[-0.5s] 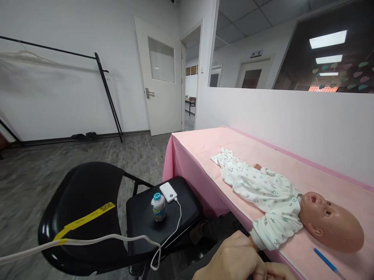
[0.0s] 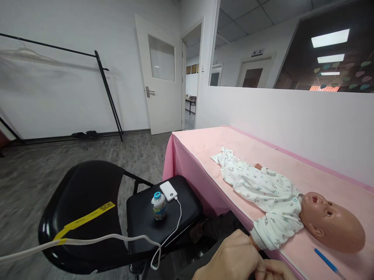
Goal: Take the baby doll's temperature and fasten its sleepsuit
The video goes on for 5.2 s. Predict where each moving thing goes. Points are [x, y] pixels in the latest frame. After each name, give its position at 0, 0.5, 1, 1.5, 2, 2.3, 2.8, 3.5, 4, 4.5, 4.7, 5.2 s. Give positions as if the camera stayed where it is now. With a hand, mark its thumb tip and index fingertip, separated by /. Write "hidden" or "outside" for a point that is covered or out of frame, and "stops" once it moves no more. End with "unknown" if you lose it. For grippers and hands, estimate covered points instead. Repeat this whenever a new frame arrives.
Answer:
left hand: [266, 277]/outside [261, 273]/outside [273, 271]/outside [276, 276]/outside outside [275, 279]/outside outside outside outside outside outside outside

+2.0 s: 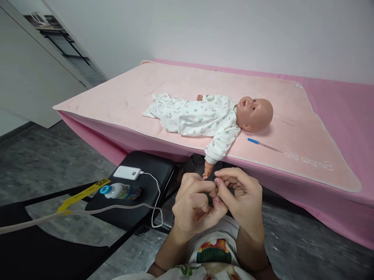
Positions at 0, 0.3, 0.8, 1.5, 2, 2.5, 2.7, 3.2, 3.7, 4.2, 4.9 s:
left hand: [214, 191]/[205, 213] [213, 192]/[205, 215] [212, 193]/[209, 211] [227, 207]/[224, 228] [222, 196]/[221, 215] [218, 193]/[213, 216] [218, 193]/[212, 215] [217, 191]/[212, 212] [216, 192]/[213, 212] [220, 194]/[212, 217] [216, 190]/[211, 204]
right hand: [217, 181]/[214, 178] [220, 180]/[216, 177] [225, 177]/[222, 175] [233, 177]/[229, 177] [229, 177]/[226, 178] [225, 179]/[224, 178] [226, 179]/[223, 178] [224, 180]/[220, 180] [224, 180]/[218, 181] [228, 177]/[225, 177] [224, 179]/[218, 179]

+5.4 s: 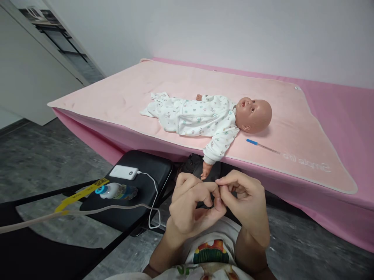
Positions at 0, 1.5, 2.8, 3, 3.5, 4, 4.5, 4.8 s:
left hand: [216, 192]/[209, 207] [217, 198]/[211, 218] [216, 195]/[211, 209] [216, 194]/[209, 204] [216, 197]/[207, 212] [214, 202]/[202, 219] [214, 195]/[202, 212] [214, 196]/[202, 212]
right hand: [224, 187]/[216, 189] [232, 179]/[228, 181] [226, 181]/[222, 181] [226, 180]/[221, 182] [223, 187]/[229, 192] [222, 189]/[225, 192] [225, 181]/[227, 179] [224, 182]/[226, 178]

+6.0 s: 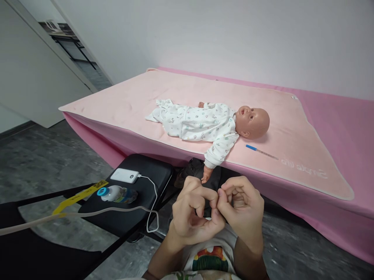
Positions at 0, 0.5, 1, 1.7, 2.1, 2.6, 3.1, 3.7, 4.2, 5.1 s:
left hand: [212, 203]/[200, 219] [219, 204]/[219, 215] [221, 197]/[228, 196] [214, 200]/[219, 208] [210, 208]/[216, 220] [207, 209]/[212, 221] [207, 211]/[212, 224] [208, 215]/[211, 224] [222, 221]/[225, 228] [230, 227]/[232, 224]
right hand: [220, 193]/[220, 194] [234, 185]/[236, 187] [231, 185]/[230, 187] [222, 191]/[218, 190] [218, 200]/[214, 201] [214, 199]/[212, 199] [212, 205]/[209, 205] [217, 185]/[218, 189] [218, 182]/[219, 187] [220, 183]/[221, 185]

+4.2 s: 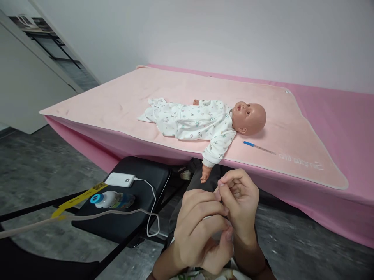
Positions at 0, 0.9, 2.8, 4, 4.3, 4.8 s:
left hand: [225, 222]/[228, 229] [233, 228]/[235, 225] [209, 216]/[217, 197] [218, 201]/[203, 211] [217, 199]/[201, 206] [211, 192]/[195, 193]
right hand: [219, 182]/[219, 186] [220, 182]/[221, 185] [219, 182]/[219, 184] [218, 184]/[224, 186] [216, 187]/[225, 187] [212, 187]/[213, 190]

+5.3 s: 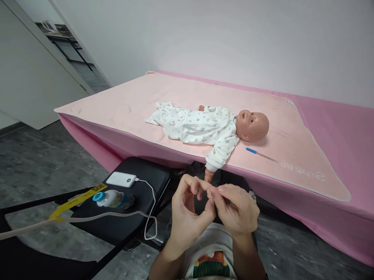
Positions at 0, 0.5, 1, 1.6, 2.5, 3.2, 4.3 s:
left hand: [211, 195]/[196, 198] [212, 199]/[194, 206] [212, 199]/[191, 202] [212, 196]/[214, 188] [232, 215]/[239, 199] [215, 197]/[223, 199] [207, 204]/[209, 213]
right hand: [216, 188]/[216, 192] [211, 202]/[206, 205] [208, 201]/[205, 201] [227, 182]/[232, 181] [236, 182]/[242, 184] [226, 185]/[226, 185] [213, 201]/[209, 204]

